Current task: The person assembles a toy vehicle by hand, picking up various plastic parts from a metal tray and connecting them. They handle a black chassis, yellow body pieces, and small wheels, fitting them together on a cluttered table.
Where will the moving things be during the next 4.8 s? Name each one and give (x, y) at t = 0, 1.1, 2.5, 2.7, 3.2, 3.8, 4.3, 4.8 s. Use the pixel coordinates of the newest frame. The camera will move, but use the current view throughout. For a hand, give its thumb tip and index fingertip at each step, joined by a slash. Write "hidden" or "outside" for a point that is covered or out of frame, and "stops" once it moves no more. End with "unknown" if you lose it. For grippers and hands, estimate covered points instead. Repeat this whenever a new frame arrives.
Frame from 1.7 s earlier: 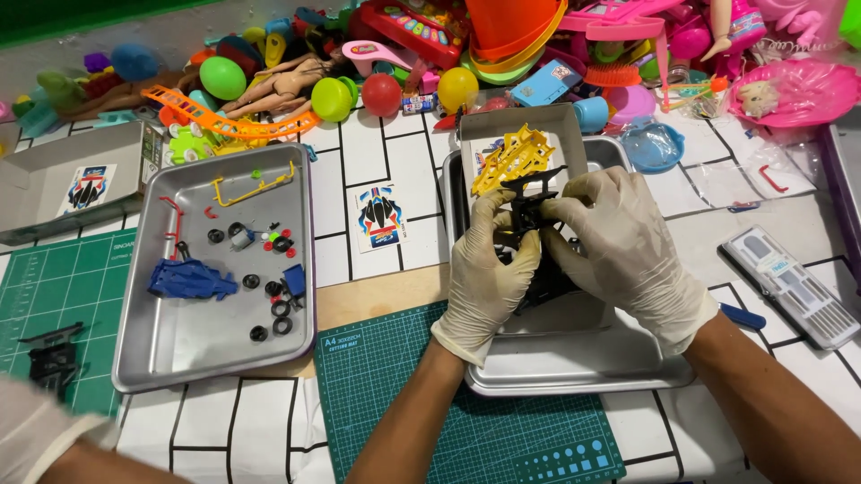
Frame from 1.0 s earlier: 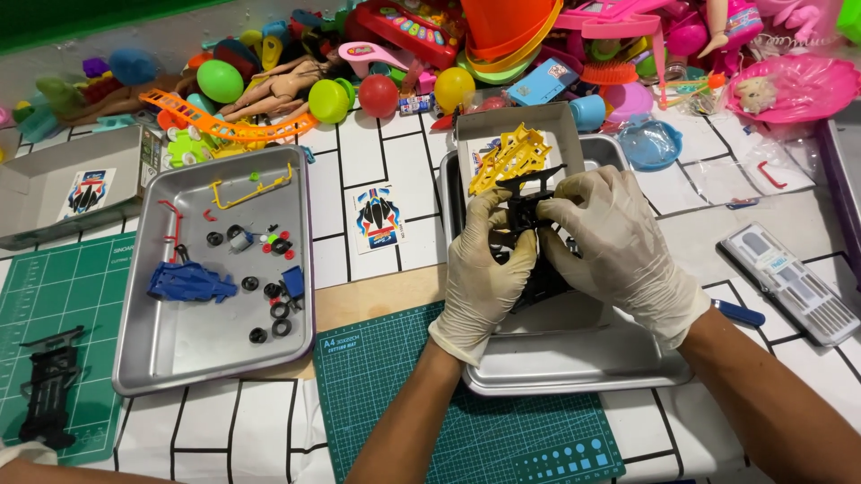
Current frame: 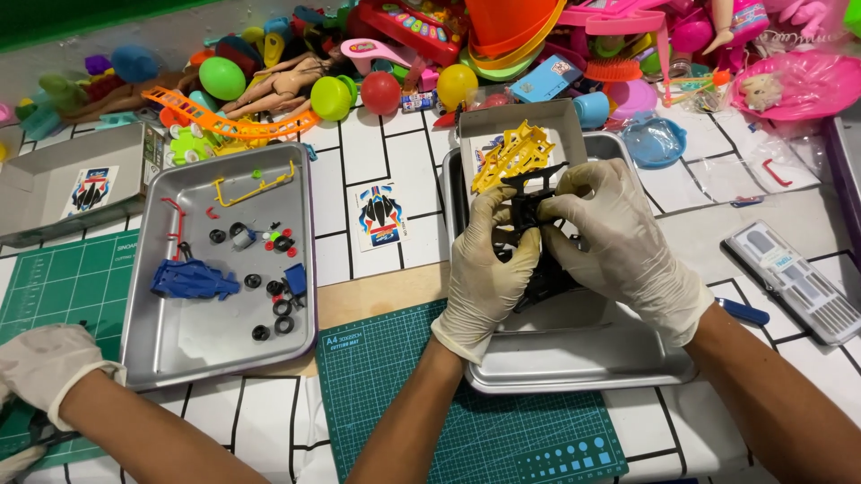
black toy car chassis: (531, 229) (534, 228) (535, 231) (530, 228) (527, 228) (499, 220) stops
left hand: (525, 229)/(511, 187) (531, 228)/(511, 186) (531, 229)/(509, 188) (526, 225)/(504, 187) (517, 215)/(492, 182) (492, 204)/(467, 176) stops
right hand: (549, 220)/(540, 212) (547, 218)/(540, 204) (541, 223)/(556, 162) (537, 225)/(553, 158) (566, 190)/(581, 146) (575, 230)/(570, 222) (557, 243)/(555, 233) (549, 262)/(545, 246)

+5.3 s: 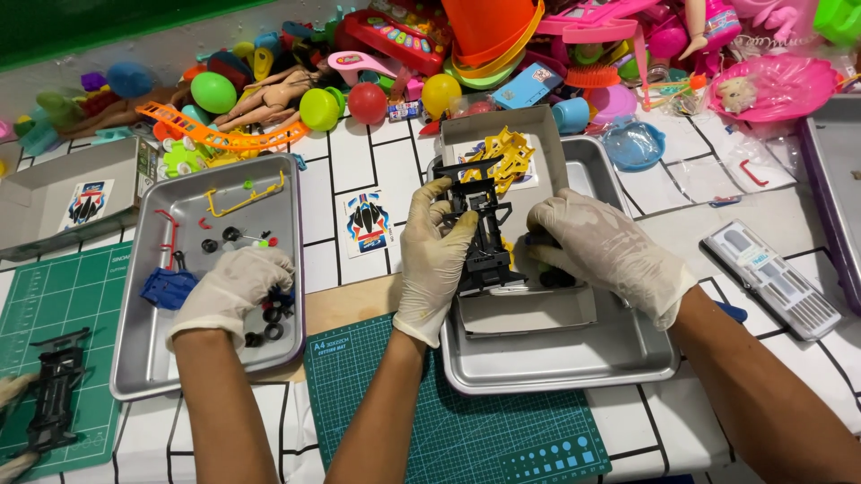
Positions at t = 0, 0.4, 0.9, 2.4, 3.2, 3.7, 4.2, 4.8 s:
black toy car chassis: (482, 226) (482, 225) (486, 216) (512, 180) stops
left hand: (476, 211)/(451, 181) (479, 210)/(453, 181) (482, 220)/(446, 168) (464, 239)/(462, 227) (461, 244)/(455, 209) (443, 202)/(431, 200) (459, 206)/(453, 225) (462, 211)/(461, 217)
right hand: (535, 254)/(534, 224) (529, 244)/(529, 221) (546, 201)/(536, 186) (539, 172)/(541, 163) (560, 250)/(545, 236) (583, 258)/(563, 241) (578, 287)/(554, 277) (575, 285)/(555, 256)

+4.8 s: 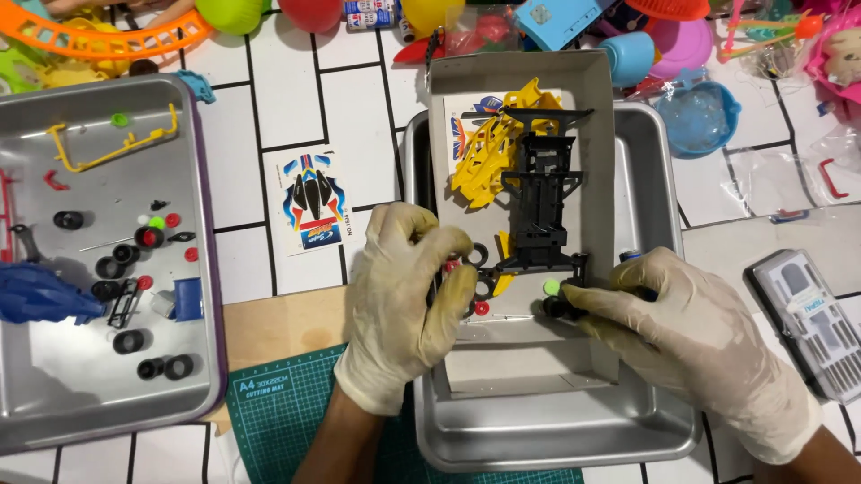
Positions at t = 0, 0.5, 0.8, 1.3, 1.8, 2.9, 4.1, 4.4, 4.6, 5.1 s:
small silver and blue motor: hidden hidden hidden hidden hidden hidden (514, 210) (523, 212) (514, 229) (512, 237)
left hand: (469, 268)/(462, 255) (414, 248)/(434, 262) (447, 242)/(445, 252) (470, 229)/(460, 232) (455, 225)/(455, 223) (491, 243)/(478, 243) (487, 249)/(476, 244) (482, 240)/(480, 235) (478, 234)/(476, 231) (478, 229)/(467, 241)
right hand: (594, 328)/(574, 288) (495, 321)/(467, 324) (479, 315)/(458, 310) (473, 320)/(466, 320) (485, 307)/(464, 292) (499, 230)/(487, 222) (507, 219)/(517, 200) (514, 235)/(510, 191) (511, 251)/(512, 213) (507, 255)/(509, 224)

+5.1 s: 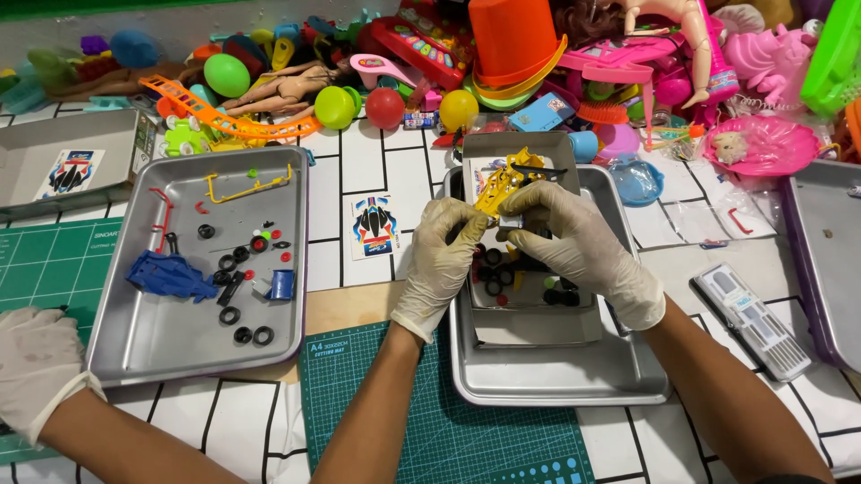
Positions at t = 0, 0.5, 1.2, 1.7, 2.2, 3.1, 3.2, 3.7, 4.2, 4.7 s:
small silver and blue motor: (510, 221) (510, 219) (509, 225) (509, 227) (511, 231) (507, 238) stops
left hand: (488, 216)/(482, 225) (490, 221)/(484, 222) (491, 223)/(484, 225) (495, 227)/(486, 229) (499, 234)/(497, 241) (498, 243)/(495, 250) (498, 244)/(496, 251) (499, 242)/(496, 253) (495, 237)/(495, 245) (498, 245)/(495, 249)
right hand: (508, 234)/(508, 211) (510, 228)/(506, 204) (511, 219)/(496, 200) (511, 218)/(496, 205) (516, 226)/(496, 220) (512, 233)/(495, 232) (512, 232)/(495, 233) (513, 228)/(494, 227) (513, 223)/(494, 211) (509, 226)/(496, 230)

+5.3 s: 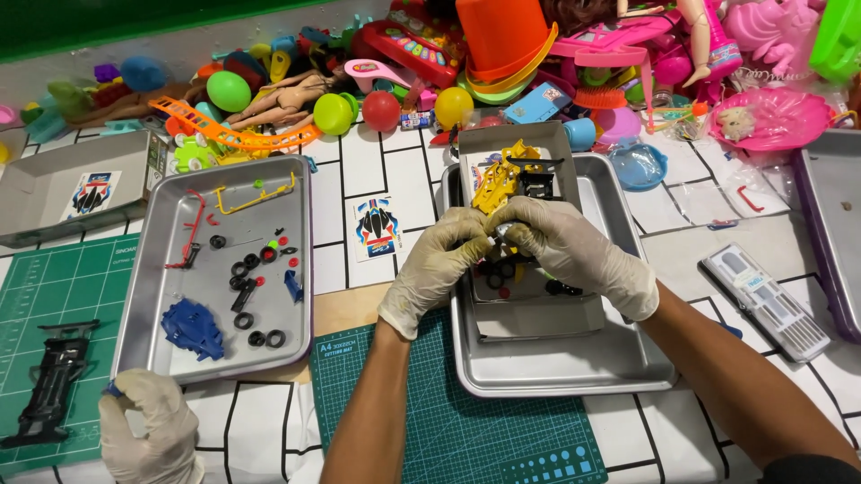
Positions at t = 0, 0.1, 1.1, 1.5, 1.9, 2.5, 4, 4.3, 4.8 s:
small silver and blue motor: (502, 231) (501, 232) (529, 449) (535, 448) (542, 430) (542, 427) (553, 438) (547, 436) (562, 435)
left hand: (497, 240)/(494, 246) (497, 240)/(494, 245) (475, 241)/(483, 246) (475, 240)/(478, 251) (468, 245)/(473, 258) (473, 242)/(456, 260) (484, 241)/(480, 248) (483, 239)/(475, 249) (482, 239)/(472, 252)
right hand: (498, 224)/(484, 225) (499, 223)/(484, 224) (529, 449)/(532, 443) (532, 455)/(534, 437) (541, 440)/(549, 424) (543, 439)/(552, 426) (553, 445)/(541, 421) (550, 440)/(548, 425) (564, 443)/(545, 407)

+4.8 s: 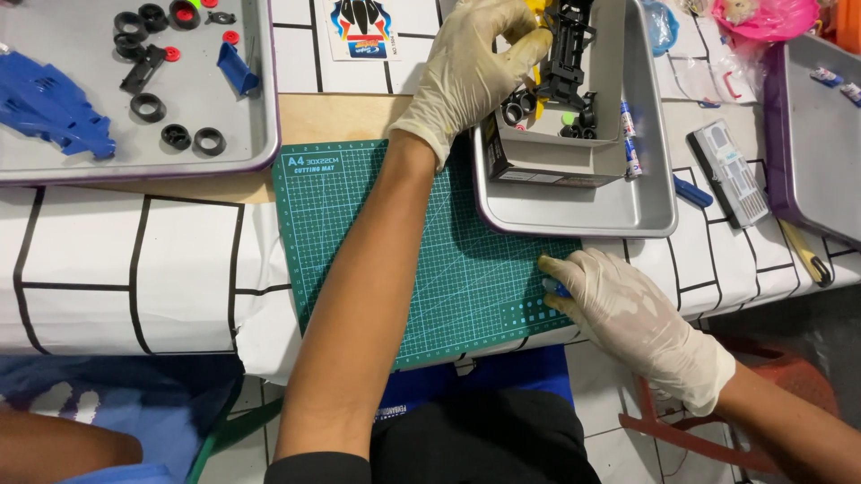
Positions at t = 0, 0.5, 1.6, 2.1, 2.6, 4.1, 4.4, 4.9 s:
small silver and blue motor: (556, 286) (549, 284) (546, 285) (572, 290) (644, 131) (620, 65) (625, 64) (625, 60)
left hand: (546, 35)/(522, 56) (544, 32)/(519, 56) (544, 41)/(525, 57) (559, 40)/(552, 37) (573, 56)/(559, 45) (607, 67)/(618, 53) (623, 65)/(633, 51) (616, 59)/(635, 34)
right hand: (551, 295)/(545, 259) (545, 286)/(558, 274) (542, 288)/(553, 271) (560, 303)/(559, 279) (619, 148)/(635, 99) (611, 72)/(613, 38) (604, 76)/(613, 41) (614, 72)/(615, 41)

